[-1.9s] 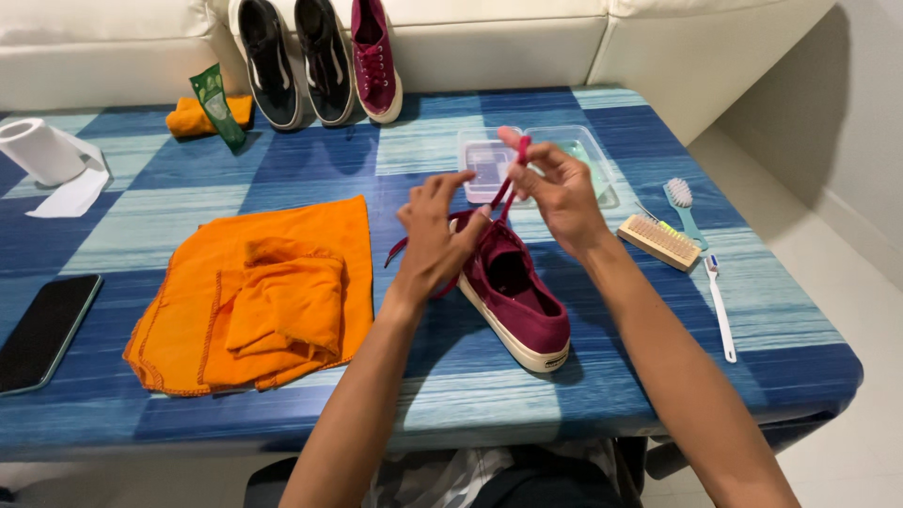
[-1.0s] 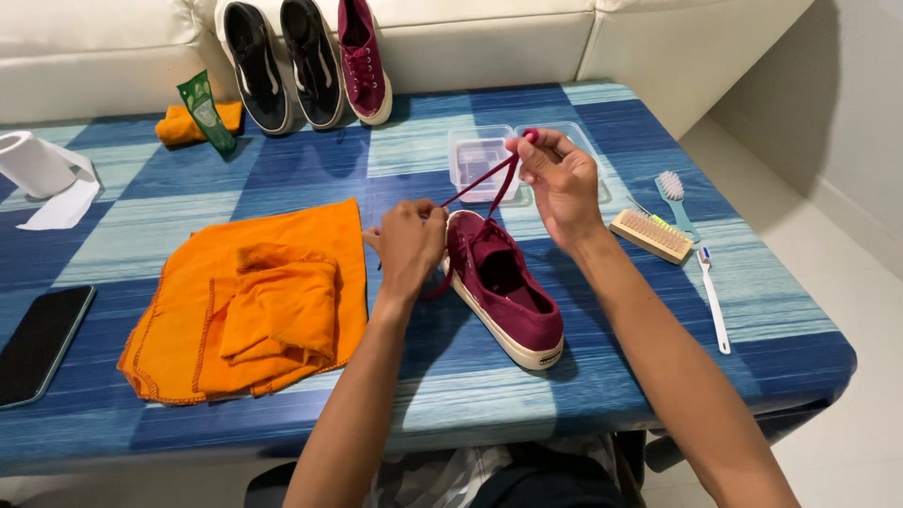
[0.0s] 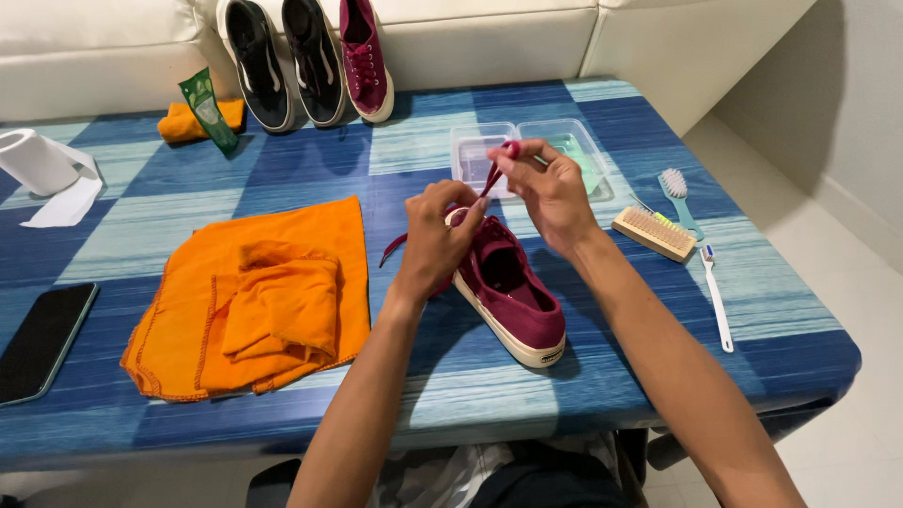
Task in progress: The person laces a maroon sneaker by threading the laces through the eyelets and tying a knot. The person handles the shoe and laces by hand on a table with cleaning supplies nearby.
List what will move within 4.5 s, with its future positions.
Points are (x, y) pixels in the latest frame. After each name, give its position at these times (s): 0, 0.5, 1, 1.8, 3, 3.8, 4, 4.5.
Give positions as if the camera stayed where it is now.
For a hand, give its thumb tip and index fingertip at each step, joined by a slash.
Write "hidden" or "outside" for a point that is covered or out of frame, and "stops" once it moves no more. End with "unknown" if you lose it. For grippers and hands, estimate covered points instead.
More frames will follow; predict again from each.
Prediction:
maroon shoelace: (490, 183) (477, 182) (463, 216) (478, 229) (498, 227) (511, 224) (513, 232) (517, 233)
left hand: (493, 201)/(481, 208) (445, 207)/(434, 218) (465, 188)/(470, 166) (482, 218)/(484, 221) (501, 226)/(500, 229) (483, 213)/(483, 210) (502, 228)/(496, 210) (493, 264)/(501, 205)
right hand: (495, 160)/(505, 150) (532, 139)/(537, 135) (470, 196)/(459, 170) (499, 232)/(501, 212) (510, 226)/(510, 210) (549, 203)/(541, 190) (545, 219)/(536, 215) (528, 225)/(514, 218)

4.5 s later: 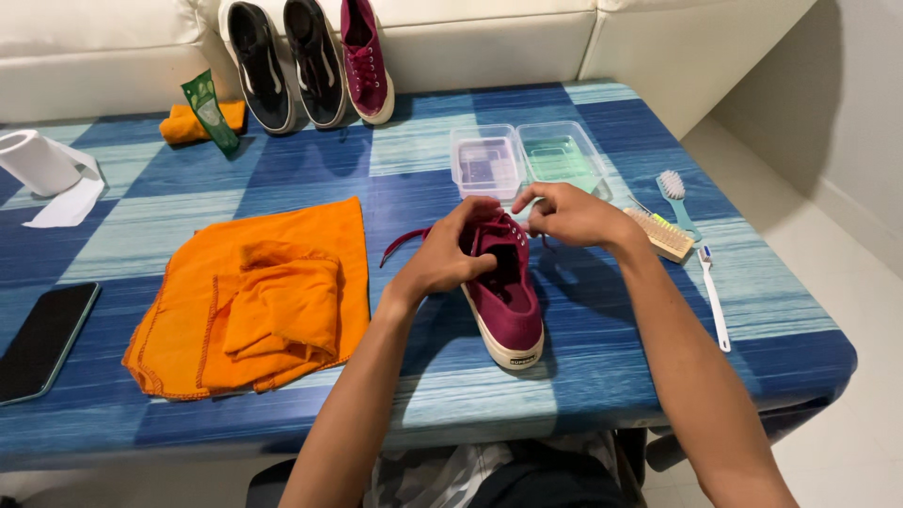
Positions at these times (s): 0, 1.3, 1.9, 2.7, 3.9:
maroon shoelace: (516, 231) (511, 234) (512, 235) (540, 249) (537, 253)
left hand: (493, 262)/(500, 203) (494, 264)/(486, 224) stops
right hand: (527, 224)/(513, 217) (543, 242)/(534, 228) (533, 246)/(520, 234) (529, 232)/(506, 218) (541, 251)/(514, 231)

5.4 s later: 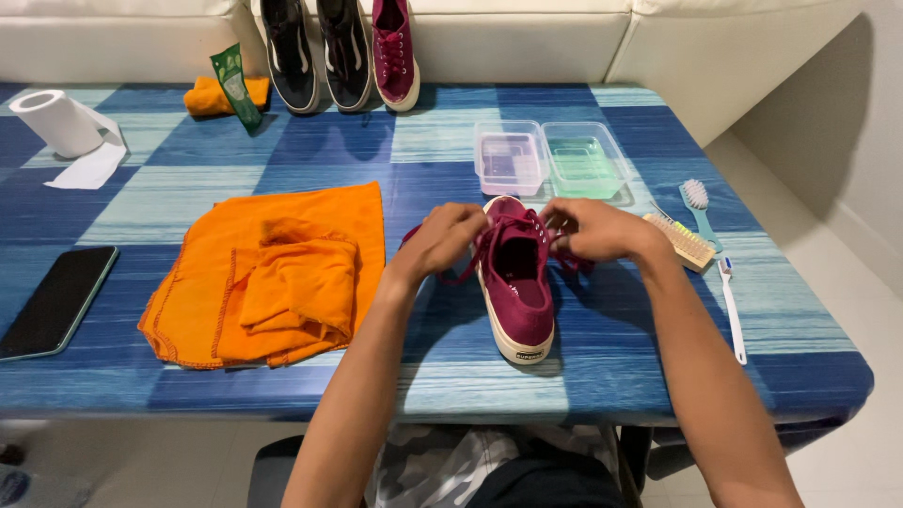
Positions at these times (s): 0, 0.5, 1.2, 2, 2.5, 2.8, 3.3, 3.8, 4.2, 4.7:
maroon shoelace: (543, 236) (543, 236) (557, 243) (422, 229) (422, 229) (422, 229) (422, 229) (576, 249) (575, 238) (566, 247)
left hand: (490, 211)/(487, 237) (494, 221)/(482, 240) (476, 214)/(474, 230) (514, 255)/(508, 223) (502, 235)/(510, 219) (498, 231)/(511, 214) (514, 236)/(514, 209) (534, 248)/(545, 208) (532, 249)/(540, 215) (515, 239)/(523, 208)
right hand: (557, 249)/(541, 239) (546, 238)/(560, 244) (547, 218)/(555, 217) (531, 220)/(540, 221) (543, 222)/(535, 209) (550, 217)/(541, 214) (598, 218)/(590, 214) (590, 230)/(608, 251) (580, 205)/(580, 187) (562, 192)/(551, 190)

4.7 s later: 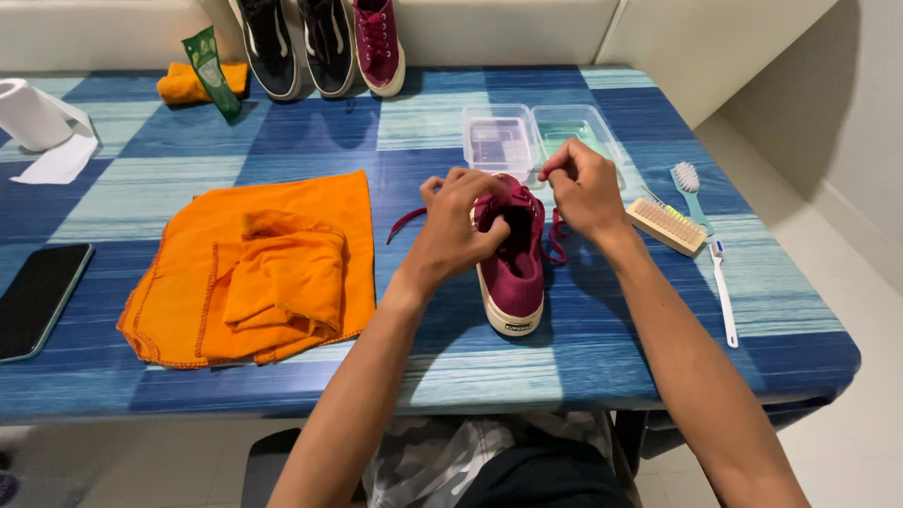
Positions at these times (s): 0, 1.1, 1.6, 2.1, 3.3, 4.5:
maroon shoelace: (556, 233) (551, 225) (496, 196) (488, 202) (493, 202) (485, 204)
left hand: (503, 225)/(511, 194) (495, 201)/(495, 178) (494, 195)/(490, 209) (479, 200)/(489, 213) (487, 194)/(494, 206) (484, 208)/(495, 216)
right hand: (551, 177)/(540, 175) (544, 168)/(525, 190) (503, 192)/(505, 181) (508, 198)/(496, 176) (513, 204)/(506, 173) (511, 209)/(507, 189)

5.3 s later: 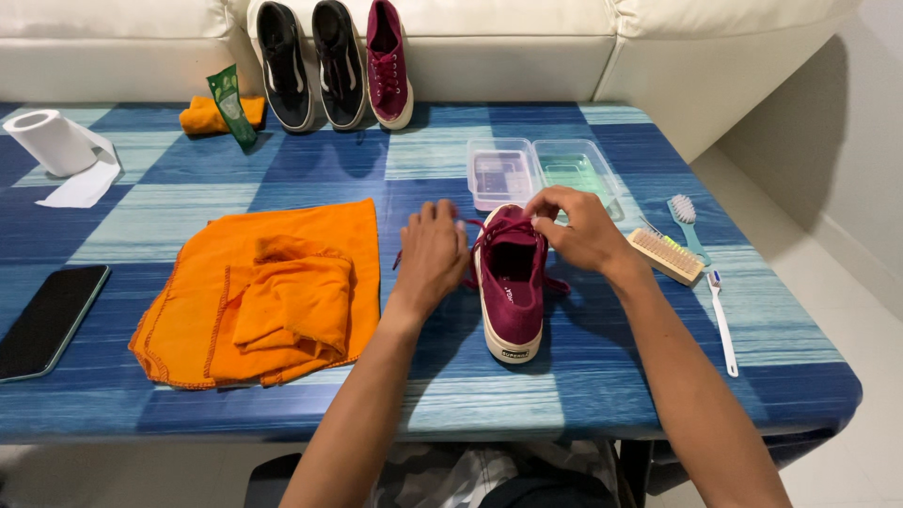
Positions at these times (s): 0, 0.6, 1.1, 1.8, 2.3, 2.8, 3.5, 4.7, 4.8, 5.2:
left hand: (458, 225)/(447, 220) (483, 240)/(478, 238) (470, 250)/(462, 213) (471, 248)/(462, 257) (485, 247)/(498, 224) (476, 249)/(455, 255) (482, 245)/(475, 243) (472, 253)/(462, 250) (462, 255)/(452, 251) (469, 255)/(447, 230)
right hand: (534, 222)/(527, 216) (522, 219)/(515, 213) (534, 227)/(532, 223) (529, 225)/(523, 220) (524, 208)/(516, 209) (520, 229)/(521, 215) (535, 226)/(532, 225) (541, 225)/(533, 218) (545, 227)/(534, 219) (546, 237)/(535, 220)

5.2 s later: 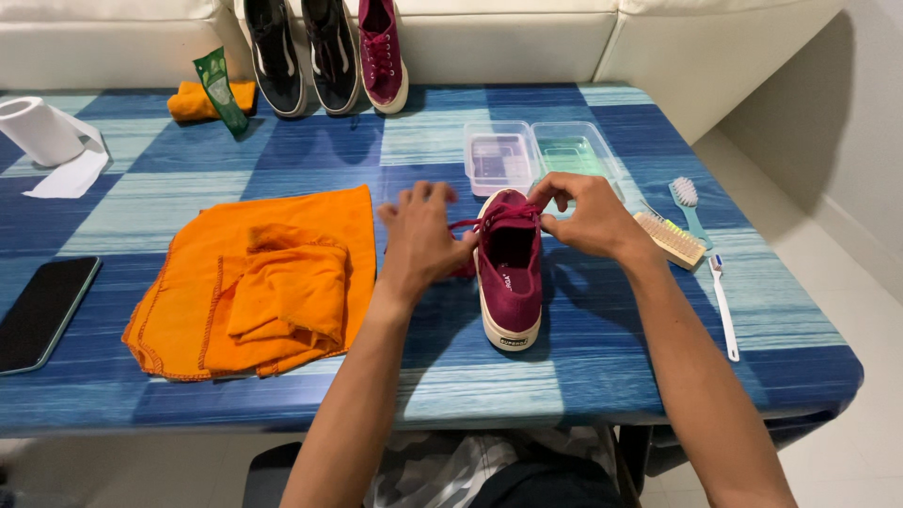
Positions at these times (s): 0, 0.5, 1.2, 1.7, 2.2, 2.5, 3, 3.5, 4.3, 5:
maroon shoelace: (468, 226) (480, 230) (462, 242) (469, 243) (481, 193) (495, 193) (497, 177) (470, 201) (485, 193) (494, 198)
left hand: (465, 242)/(443, 217) (481, 236)/(475, 241) (465, 214)/(466, 246) (475, 235)/(478, 239) (469, 224)/(479, 159) (489, 213)/(492, 151) (509, 206)/(495, 179) (464, 210)/(456, 215) (499, 202)/(495, 199) (519, 221)/(508, 196)
right hand: (543, 223)/(531, 206) (542, 210)/(522, 205) (526, 210)/(518, 209) (527, 207)/(512, 205) (499, 196)/(502, 158) (494, 212)/(498, 169) (495, 192)/(500, 154) (492, 199)/(505, 155) (496, 190)/(509, 157) (497, 182)/(509, 156)

